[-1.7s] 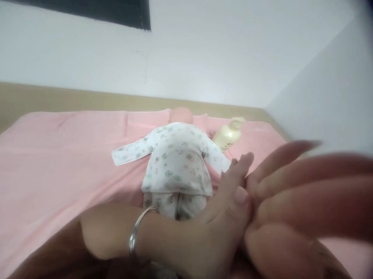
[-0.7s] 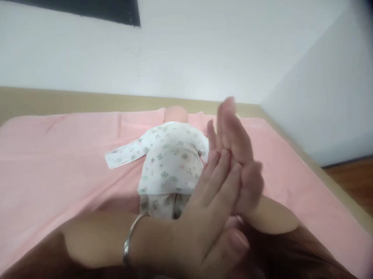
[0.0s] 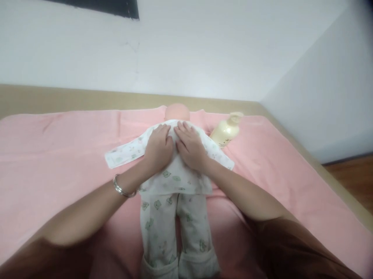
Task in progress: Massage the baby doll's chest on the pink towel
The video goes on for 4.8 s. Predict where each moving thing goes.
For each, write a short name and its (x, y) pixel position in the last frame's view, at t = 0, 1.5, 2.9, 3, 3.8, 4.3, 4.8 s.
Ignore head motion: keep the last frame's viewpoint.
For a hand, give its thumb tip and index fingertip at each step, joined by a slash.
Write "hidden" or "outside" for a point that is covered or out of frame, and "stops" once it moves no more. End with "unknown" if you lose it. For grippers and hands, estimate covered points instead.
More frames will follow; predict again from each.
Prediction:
left hand: (168, 136)/(172, 127) (167, 136)/(170, 128) (175, 140)/(173, 130) (172, 138)/(171, 131) (169, 132)/(168, 127) (169, 134)/(167, 132) (170, 139)/(173, 136)
right hand: (178, 140)/(172, 128) (176, 139)/(173, 127) (182, 132)/(183, 126) (182, 133)/(183, 125) (176, 139)/(181, 130) (176, 140)/(180, 127) (179, 140)/(185, 128)

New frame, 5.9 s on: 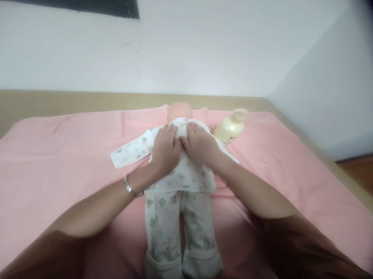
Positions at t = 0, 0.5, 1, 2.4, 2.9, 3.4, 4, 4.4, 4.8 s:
left hand: (176, 139)/(178, 129) (173, 135)/(171, 125) (178, 139)/(176, 129) unknown
right hand: (183, 136)/(187, 126) (183, 144)/(186, 136) (185, 136)/(187, 128) (188, 134)/(177, 118) (186, 133)/(181, 116) (185, 135)/(181, 117) (180, 138)/(179, 124) (184, 134)/(176, 126) (234, 93)/(232, 87)

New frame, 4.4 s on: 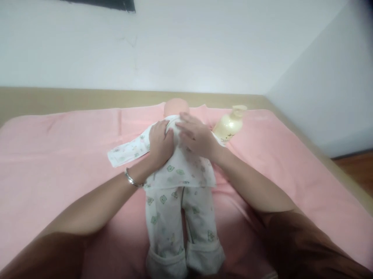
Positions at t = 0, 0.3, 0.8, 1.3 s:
left hand: (170, 130)/(173, 124) (172, 132)/(172, 122) (167, 119)/(166, 110) (211, 86)/(232, 92)
right hand: (182, 131)/(174, 124) (233, 90)/(232, 83) (227, 97)/(225, 114) (227, 97)/(221, 108)

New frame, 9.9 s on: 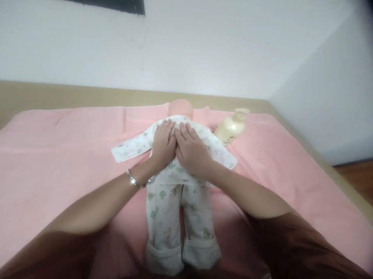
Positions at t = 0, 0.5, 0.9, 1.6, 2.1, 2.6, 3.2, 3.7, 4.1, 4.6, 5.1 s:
left hand: (173, 134)/(176, 124) (173, 135)/(177, 124) (174, 136)/(176, 124) (179, 140)/(179, 126) (179, 137)/(178, 125) (177, 134)/(174, 124) (175, 130)/(171, 121) (178, 133)/(175, 124) (175, 131)/(172, 122) (175, 131)/(175, 123) (171, 129)/(173, 121)
right hand: (178, 142)/(175, 128) (177, 145)/(175, 129) (183, 133)/(181, 120) (185, 132)/(188, 119) (185, 131)/(186, 120) (183, 136)/(181, 128) (183, 137)/(186, 135) (184, 133)/(186, 134) (182, 136)/(180, 125) (183, 132)/(185, 119) (178, 139)/(179, 124)

